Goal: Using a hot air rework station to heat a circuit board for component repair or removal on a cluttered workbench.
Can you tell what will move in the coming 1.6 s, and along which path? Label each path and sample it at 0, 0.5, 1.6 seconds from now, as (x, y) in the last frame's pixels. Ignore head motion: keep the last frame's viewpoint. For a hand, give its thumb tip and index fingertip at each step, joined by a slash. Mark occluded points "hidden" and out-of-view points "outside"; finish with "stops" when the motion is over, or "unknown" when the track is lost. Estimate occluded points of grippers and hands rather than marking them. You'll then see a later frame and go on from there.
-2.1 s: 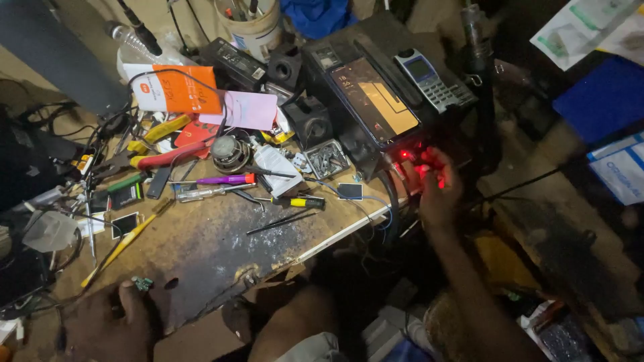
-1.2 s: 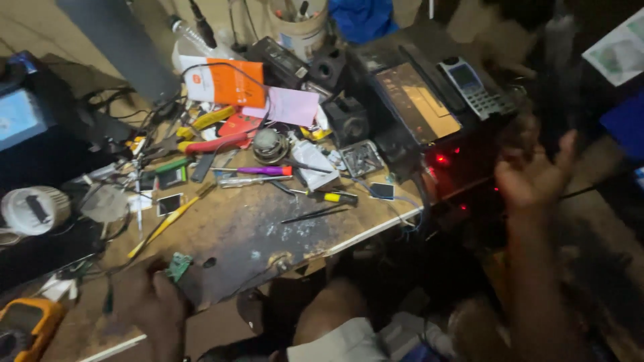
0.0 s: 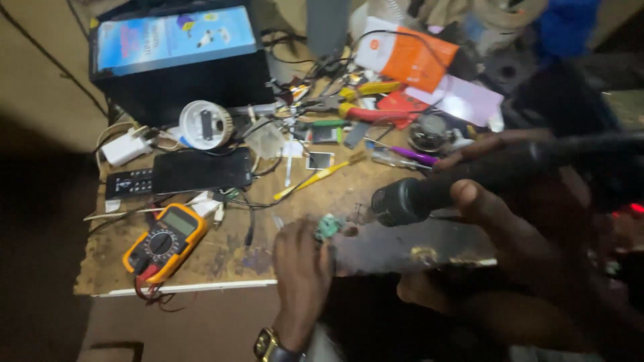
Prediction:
black hot air gun: (468, 181) (404, 202) (401, 210)
right hand: (461, 185)/(470, 157) (411, 222)/(415, 193) (413, 232)/(423, 198)

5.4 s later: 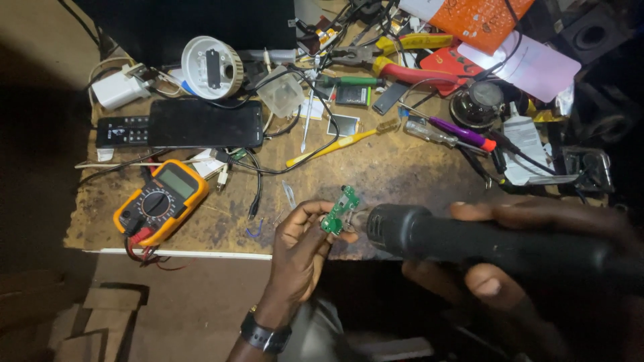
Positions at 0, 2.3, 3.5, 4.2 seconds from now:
small green circuit board: (340, 211) (494, 304) (337, 217) (330, 222)
black hot air gun: (483, 243) (463, 262) outside (485, 280)
left hand: (327, 218)/(334, 209) (471, 287)/(495, 246) (332, 225)/(327, 215) (321, 228)/(321, 221)
right hand: (467, 267)/(498, 209) outside outside (497, 316)/(495, 248)

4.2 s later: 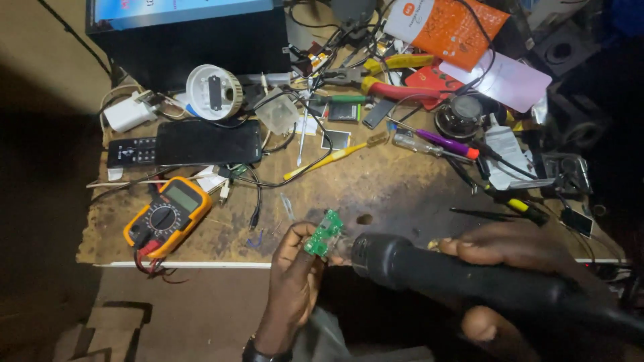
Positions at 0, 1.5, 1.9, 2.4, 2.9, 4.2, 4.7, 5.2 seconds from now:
left hand: (317, 240)/(317, 233) (314, 241)/(323, 237) (314, 240)/(324, 239) (317, 241)/(328, 238) (321, 243)/(327, 239) (323, 243)/(330, 241) stops

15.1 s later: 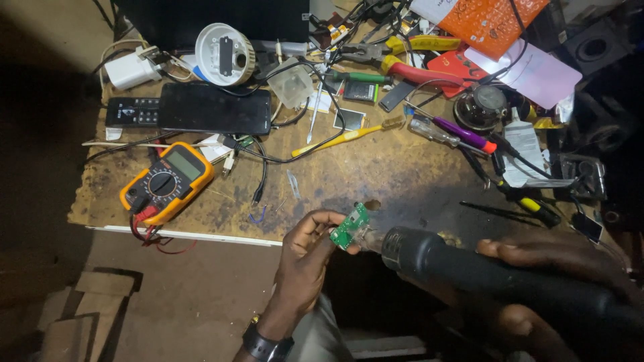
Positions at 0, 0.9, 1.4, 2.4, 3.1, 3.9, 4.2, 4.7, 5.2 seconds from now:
right hand: (507, 303)/(507, 253) (509, 301)/(508, 250) (506, 297)/(508, 249) (508, 304)/(505, 252) (518, 307)/(507, 251) (521, 305)/(513, 250) (517, 303)/(509, 249) (514, 306)/(506, 251) (512, 308)/(507, 253)

